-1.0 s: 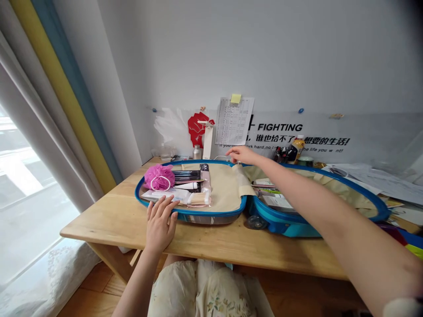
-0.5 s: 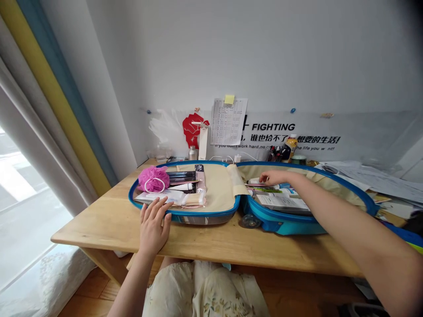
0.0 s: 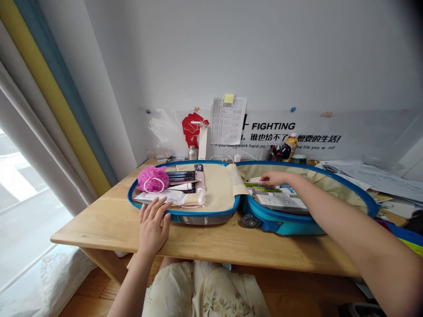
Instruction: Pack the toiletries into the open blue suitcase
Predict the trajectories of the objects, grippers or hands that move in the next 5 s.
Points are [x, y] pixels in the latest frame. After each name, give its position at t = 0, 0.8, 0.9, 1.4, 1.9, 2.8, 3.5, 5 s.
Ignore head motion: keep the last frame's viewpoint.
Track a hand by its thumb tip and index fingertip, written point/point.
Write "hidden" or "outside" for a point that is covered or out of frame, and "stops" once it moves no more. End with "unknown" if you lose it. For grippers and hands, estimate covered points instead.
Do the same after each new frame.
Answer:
pink and green slim cosmetic stick: [256, 180] [186, 173] [183, 177] stops
lime green slim cosmetic stick: [263, 188] [263, 188] [263, 188] [263, 188] [263, 188] [261, 188] [204, 166] [182, 182]
right hand: [261, 187]/[263, 185] [198, 172]/[197, 172] [193, 175]/[191, 175] [191, 178]/[188, 176] [254, 178]/[255, 178] [263, 187]/[266, 189] [214, 168]/[212, 166] [260, 183]/[261, 181]

